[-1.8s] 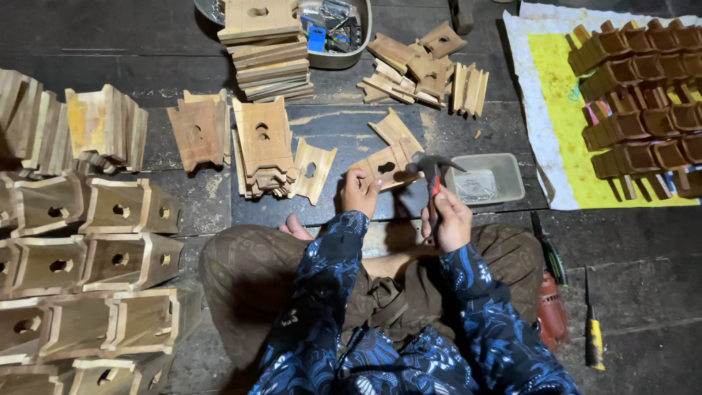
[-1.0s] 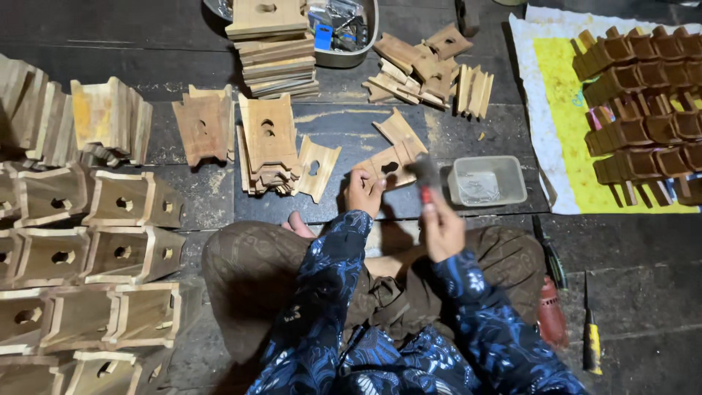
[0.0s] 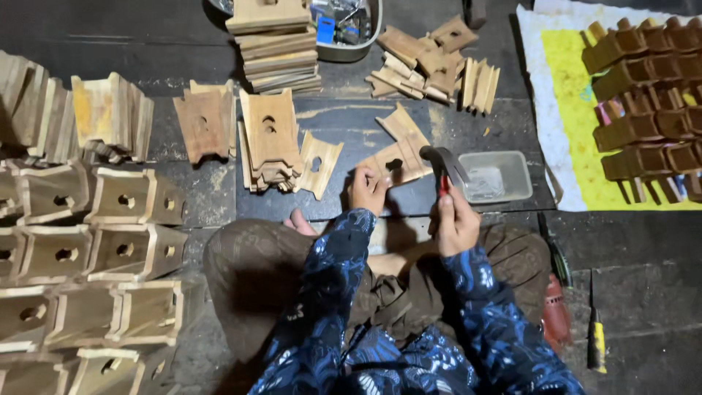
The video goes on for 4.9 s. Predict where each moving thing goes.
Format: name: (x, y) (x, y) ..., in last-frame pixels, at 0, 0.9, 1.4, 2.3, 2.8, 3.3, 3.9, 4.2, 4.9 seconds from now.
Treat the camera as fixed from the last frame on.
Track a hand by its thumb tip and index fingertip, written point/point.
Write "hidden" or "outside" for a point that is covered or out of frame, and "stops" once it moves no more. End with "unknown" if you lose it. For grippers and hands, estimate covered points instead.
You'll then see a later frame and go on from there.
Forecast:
claw hammer with red and black handle: (444, 182) (425, 202) (432, 195) (424, 200) (423, 201) (446, 195) (450, 200) (450, 200) (435, 193)
partly assembled wooden box with keyhole cutout: (394, 166) (395, 166) (396, 165) (391, 167) (377, 166) (368, 174) (390, 186) (358, 182) (358, 184)
left hand: (384, 178)/(370, 174) (385, 179)/(372, 175) (388, 177)/(375, 177) (386, 180)/(375, 182) (373, 179)/(351, 165) (376, 170)/(361, 156) (409, 209)/(375, 176) (379, 193)/(330, 175) (380, 185)/(331, 175)
right hand: (448, 196)/(440, 181) (426, 212)/(425, 201) (432, 205)/(426, 195) (428, 209)/(425, 198) (429, 206)/(425, 197) (437, 204)/(448, 186) (400, 211)/(399, 196) (404, 207)/(410, 184) (433, 216)/(440, 195)

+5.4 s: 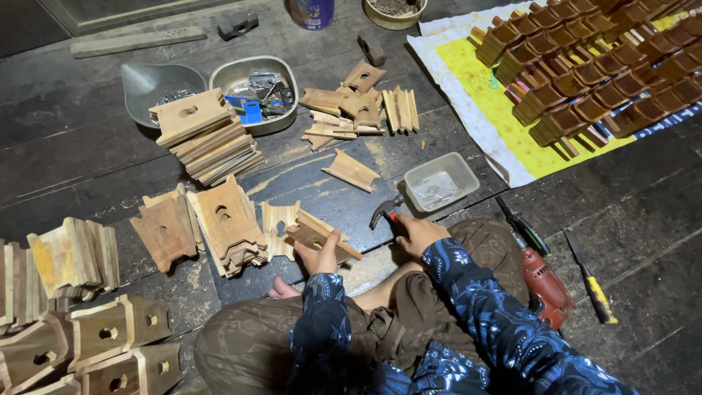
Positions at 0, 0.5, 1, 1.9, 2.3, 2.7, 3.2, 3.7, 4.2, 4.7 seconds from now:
partly assembled wooden box with keyhole cutout: (322, 237) (323, 237) (322, 234) (307, 235) (316, 229) (292, 231) (307, 201) (347, 206) (336, 210) (335, 209)
small plain wooden side panel: (351, 170) (351, 170) (351, 170) (338, 173) (348, 206) (340, 237) (341, 229) (357, 221) (342, 228) (341, 227)
left hand: (342, 229)/(296, 236) (342, 231)/(299, 237) (339, 228)/(300, 234) (330, 231)/(288, 233) (340, 229)/(293, 222) (324, 233)/(265, 228) (333, 214)/(282, 181) (352, 226)/(355, 185) (335, 238)/(309, 216) (326, 236)/(310, 228)
right hand: (399, 240)/(398, 219) (398, 240)/(398, 219) (403, 241)/(396, 217) (358, 195)/(351, 177) (359, 219)/(357, 208) (355, 245)/(351, 229) (354, 231)/(349, 226) (360, 223)/(374, 189) (357, 222)/(355, 203) (361, 216)/(357, 201)

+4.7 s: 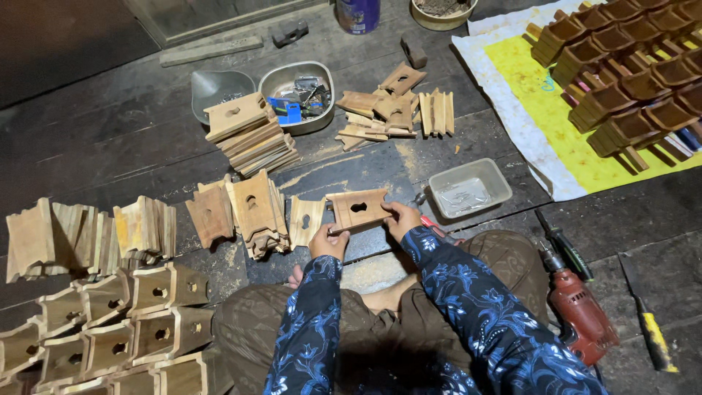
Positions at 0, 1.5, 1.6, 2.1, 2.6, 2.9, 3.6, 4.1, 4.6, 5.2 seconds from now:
left hand: (347, 234)/(334, 226) (338, 232)/(324, 229) (339, 233)/(324, 227) (343, 234)/(326, 229) (366, 224)/(361, 222) stops
right hand: (383, 218)/(381, 203) (388, 217)/(383, 203) (388, 217)/(382, 206) (383, 220)/(381, 208) (407, 201)/(407, 187) (451, 201)/(454, 193) (448, 189)/(451, 187) (422, 189)/(416, 182) (380, 215)/(377, 211) (387, 217)/(375, 210)

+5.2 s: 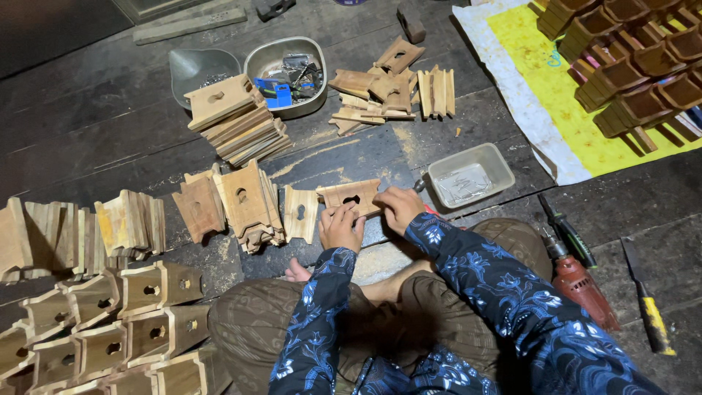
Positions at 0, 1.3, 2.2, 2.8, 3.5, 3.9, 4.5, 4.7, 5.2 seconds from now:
claw hammer with red and black handle: (428, 207) (428, 207) (428, 207) (428, 207) (422, 207) (419, 183) (402, 209) (400, 202) (392, 213)
right hand: (386, 207)/(373, 200) (377, 204)/(377, 202) (374, 210)/(376, 208) (386, 211)/(379, 197) (427, 218)/(428, 205) (413, 196)/(415, 186) (406, 214)/(402, 202) (406, 208)/(397, 220) (391, 218)/(392, 218)

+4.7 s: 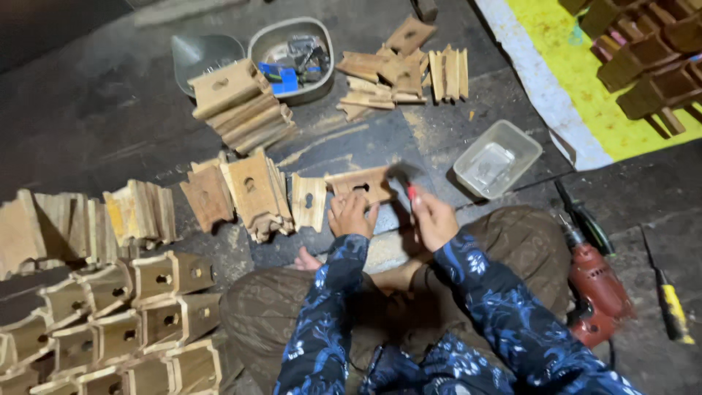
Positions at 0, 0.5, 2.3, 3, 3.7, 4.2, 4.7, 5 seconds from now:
left hand: (378, 206)/(365, 207) (366, 202)/(365, 209) outside outside (355, 222)/(339, 202) (352, 219)/(338, 214) (355, 225)/(341, 222) (356, 226)/(342, 222)
right hand: (420, 199)/(410, 211) (404, 209)/(403, 209) (417, 204)/(418, 190) (482, 169)/(480, 168) (484, 166)/(481, 166) (478, 168)/(477, 168) (470, 176)/(473, 177) (467, 171)/(469, 170)

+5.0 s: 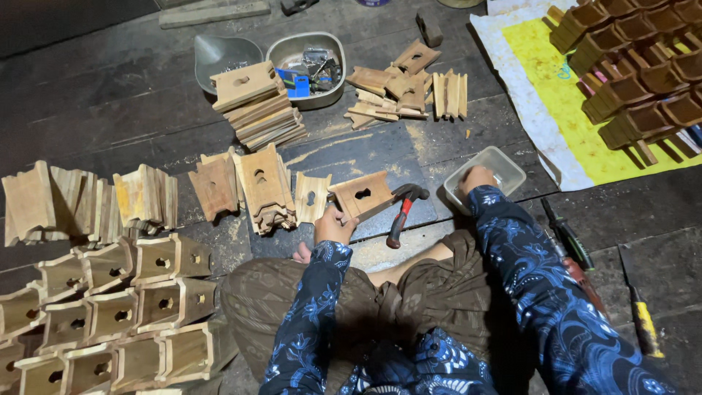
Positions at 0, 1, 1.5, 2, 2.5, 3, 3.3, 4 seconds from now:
right hand: (462, 182)/(464, 181) (368, 211)/(370, 211) (366, 214)/(367, 212) (372, 208)/(364, 208) (366, 215)/(361, 202) (363, 214)/(360, 211) (359, 214)/(355, 211) (389, 228)/(406, 195)

